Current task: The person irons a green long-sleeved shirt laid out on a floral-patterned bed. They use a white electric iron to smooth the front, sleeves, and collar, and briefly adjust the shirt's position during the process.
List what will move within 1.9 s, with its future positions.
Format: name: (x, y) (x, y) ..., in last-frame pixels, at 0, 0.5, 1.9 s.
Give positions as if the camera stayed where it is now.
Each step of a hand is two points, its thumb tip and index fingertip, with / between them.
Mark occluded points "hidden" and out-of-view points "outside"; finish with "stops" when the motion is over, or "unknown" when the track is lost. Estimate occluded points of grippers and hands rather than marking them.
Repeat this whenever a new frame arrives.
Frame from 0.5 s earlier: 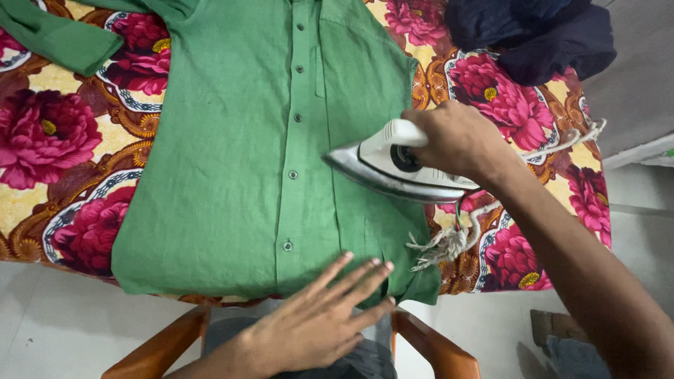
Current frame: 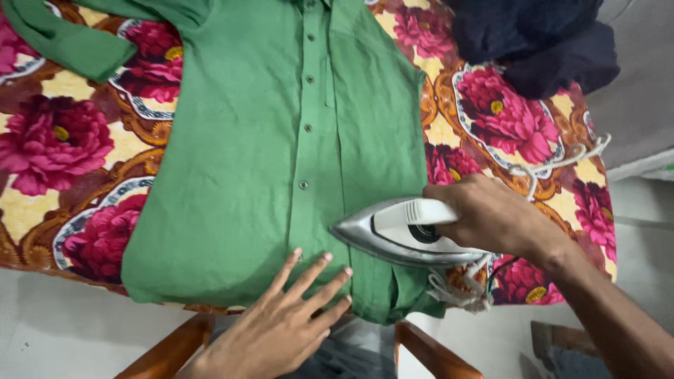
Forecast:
white electric iron: (413, 232) (340, 116) (254, 107)
left hand: (329, 338)/(346, 302) (233, 213)/(221, 154) (210, 225)/(186, 176)
right hand: (436, 225)/(427, 211) (344, 90)/(348, 45) (234, 80)/(214, 28)

